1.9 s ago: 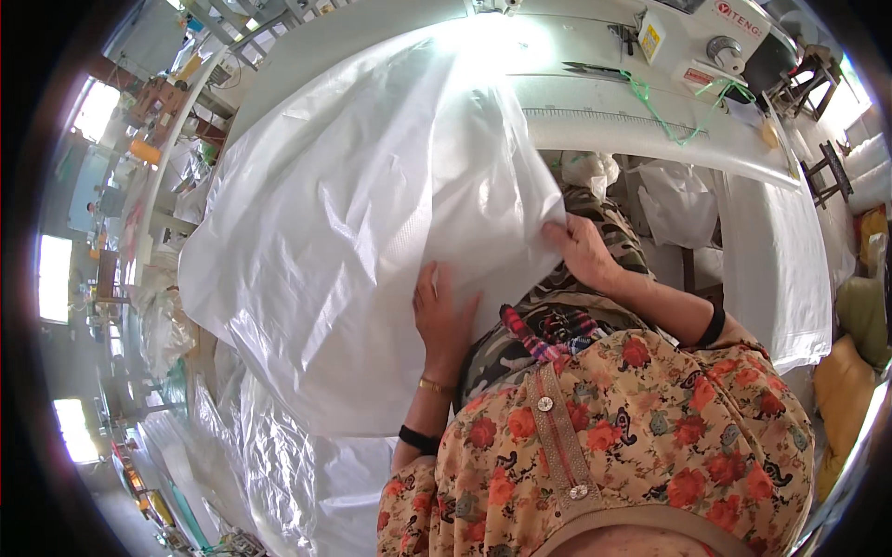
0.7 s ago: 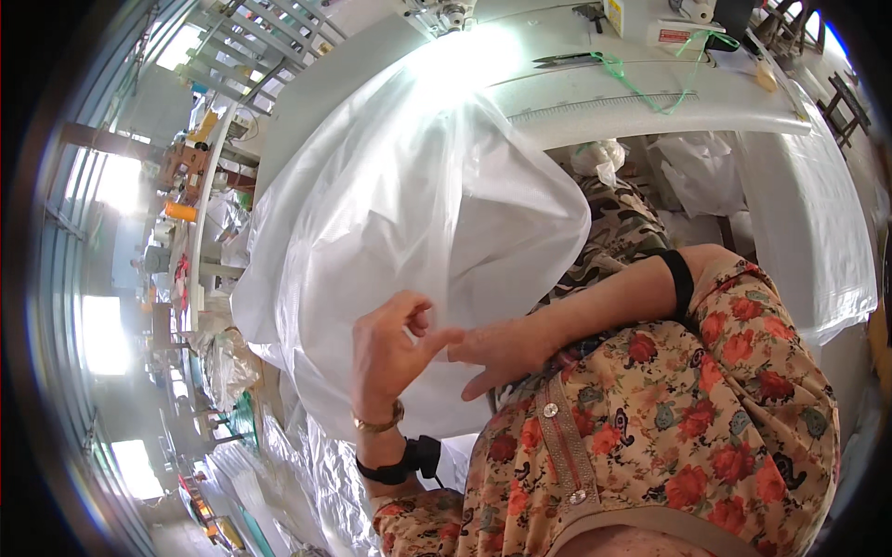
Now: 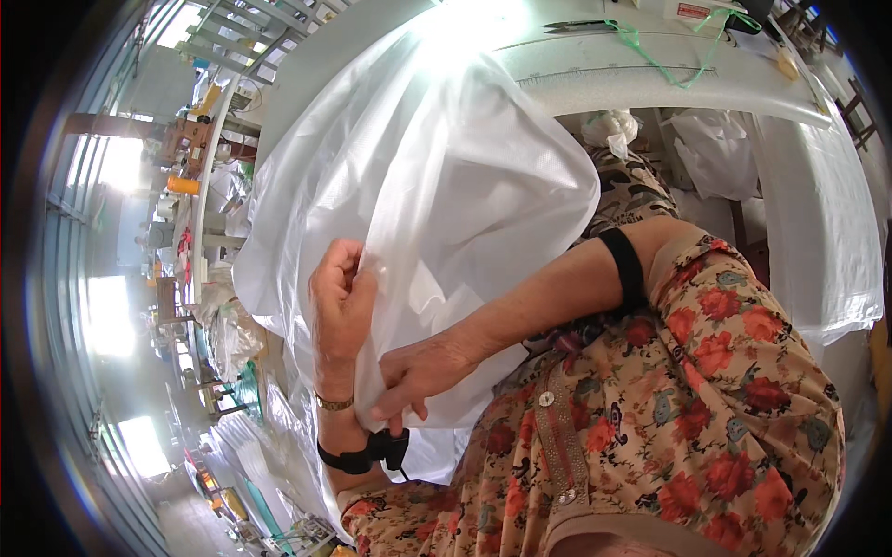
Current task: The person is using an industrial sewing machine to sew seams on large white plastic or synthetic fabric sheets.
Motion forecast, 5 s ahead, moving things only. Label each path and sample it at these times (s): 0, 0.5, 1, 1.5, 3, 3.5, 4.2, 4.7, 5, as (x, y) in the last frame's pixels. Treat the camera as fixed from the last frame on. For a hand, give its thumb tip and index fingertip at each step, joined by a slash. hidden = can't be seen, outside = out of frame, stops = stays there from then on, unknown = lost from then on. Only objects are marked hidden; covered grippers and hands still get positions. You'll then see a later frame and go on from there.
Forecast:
large white plastic sack: (407, 223) (396, 227) (395, 231) (398, 232) (398, 242) (384, 245) (384, 229) (370, 222) (354, 243)
left hand: (374, 267)/(376, 259) (382, 260)/(378, 267) (426, 264)/(419, 273) (442, 277)/(433, 271) (469, 278)/(470, 285) (495, 279)/(497, 279) (433, 277)/(428, 290) (470, 293)/(475, 289) (493, 296)/(488, 297)
right hand: (379, 421)/(400, 427) (466, 208)/(472, 212) (457, 275)/(466, 284) (465, 262)/(477, 263) (573, 283)/(564, 277) (530, 329)/(519, 315) (510, 183)/(512, 162) (427, 216)/(426, 210) (485, 148)/(488, 156)

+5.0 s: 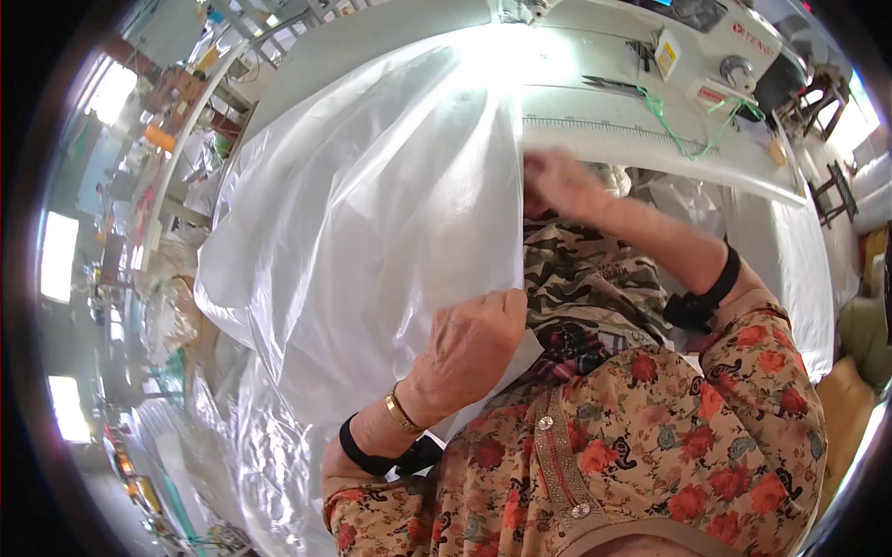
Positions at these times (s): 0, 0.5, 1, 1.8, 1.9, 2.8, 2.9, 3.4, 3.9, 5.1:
large white plastic sack: (369, 234) (373, 244) (374, 241) (371, 194) (370, 195) (367, 187) (367, 184) (367, 195) (377, 179) (390, 199)
left hand: (508, 317)/(505, 318) (538, 311)/(541, 308) (586, 309)/(590, 297) (540, 263)/(546, 257) (539, 256)/(546, 250) (544, 206)/(540, 200) (539, 190)/(535, 186) (539, 173)/(521, 160) (386, 271)/(344, 253) (434, 260)/(398, 215)
right hand: (511, 173)/(509, 182) (518, 62)/(530, 58) (535, 75)/(530, 73) (529, 106)/(525, 102) (526, 102)/(523, 99) (526, 112)/(524, 113) (520, 106)/(517, 108) (506, 75)/(517, 66) (520, 223)/(516, 214) (525, 242)/(518, 223)

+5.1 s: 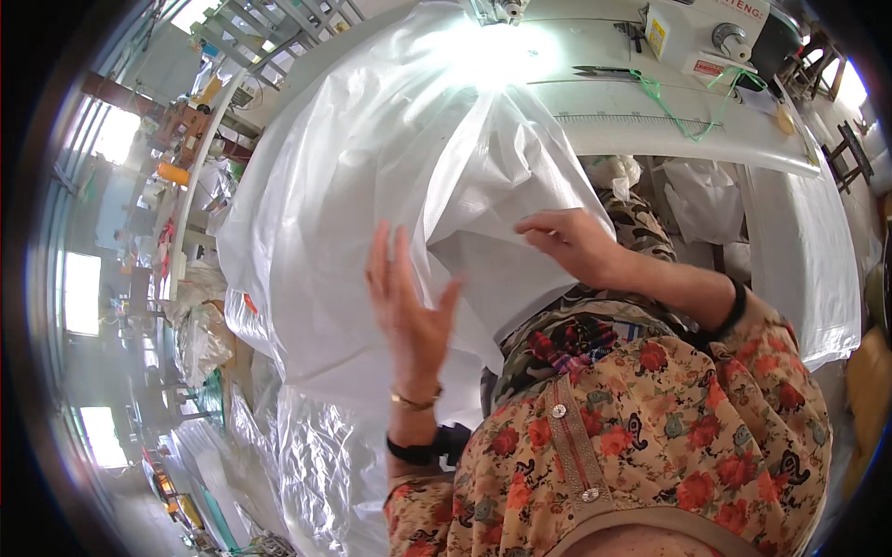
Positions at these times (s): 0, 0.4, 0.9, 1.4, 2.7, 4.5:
large white plastic sack: (397, 216) (399, 204) (418, 215) (435, 221) (396, 261) (384, 228)
left hand: (443, 270)/(402, 233) (408, 324)/(391, 290) (470, 331)/(468, 330) (508, 327)/(508, 332) (531, 312)/(521, 325) (571, 321)/(566, 319)
right hand: (531, 242)/(523, 224) (445, 243)/(446, 247) (531, 393)/(535, 389) (528, 400)/(524, 385) (546, 358)/(545, 347) (535, 127)/(535, 121)

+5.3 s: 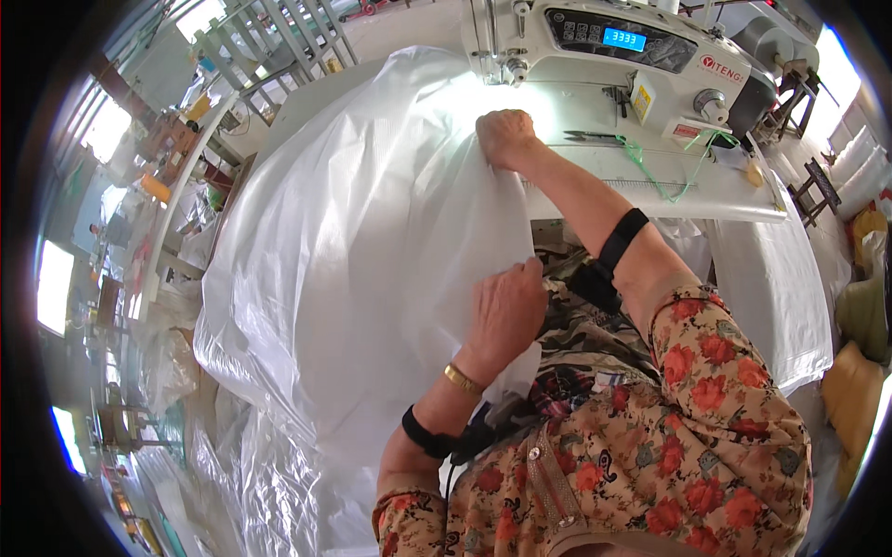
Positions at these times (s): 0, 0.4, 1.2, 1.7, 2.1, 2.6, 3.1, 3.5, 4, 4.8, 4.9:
large white plastic sack: (369, 251) (367, 262) (354, 234) (353, 260) (349, 239) (268, 219) (345, 242) (264, 207) (338, 218) (368, 253) (366, 266)
left hand: (535, 283)/(528, 286) (538, 282)/(531, 284) (508, 202)/(503, 203) (566, 358)/(565, 351) (475, 337)/(465, 317) (438, 323)/(434, 301) (413, 336)/(412, 313) (412, 329)/(417, 305) (478, 405)/(489, 389) (504, 300)/(481, 273) (491, 301)/(475, 282)
right hand: (498, 144)/(493, 142) (521, 190)/(518, 188) (499, 142)/(495, 144) (520, 223)/(526, 201) (468, 274)/(452, 268) (453, 267)/(426, 267) (475, 256)/(442, 250) (456, 291)/(432, 288) (421, 307)/(409, 298) (524, 326)/(520, 328) (533, 321)/(526, 322)

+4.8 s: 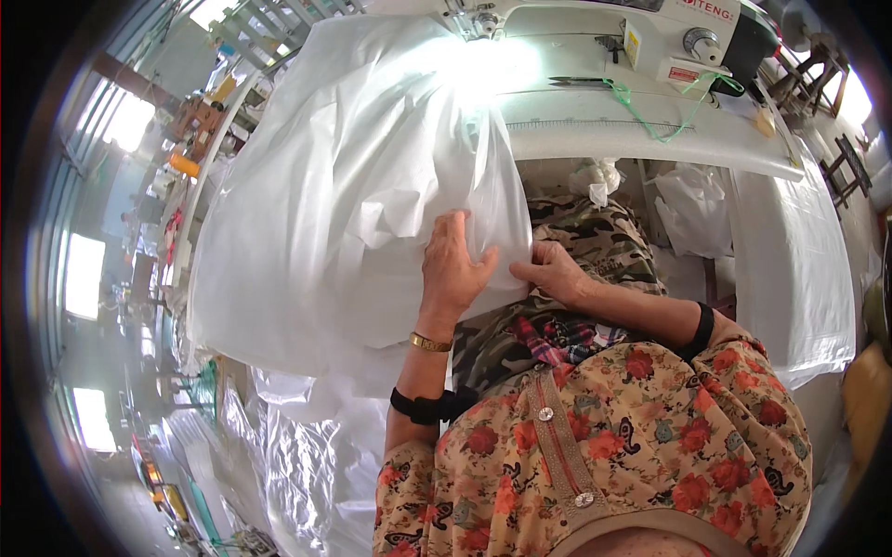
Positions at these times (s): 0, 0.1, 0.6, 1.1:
large white plastic sack: (355, 202) (353, 214) (365, 221) (371, 219)
left hand: (485, 243)/(463, 217) (472, 244)/(456, 225) (467, 244)/(462, 248) (467, 246)/(462, 250)
right hand: (508, 270)/(507, 274) (515, 265)/(511, 267) (531, 214)/(536, 191) (495, 282)/(494, 268)

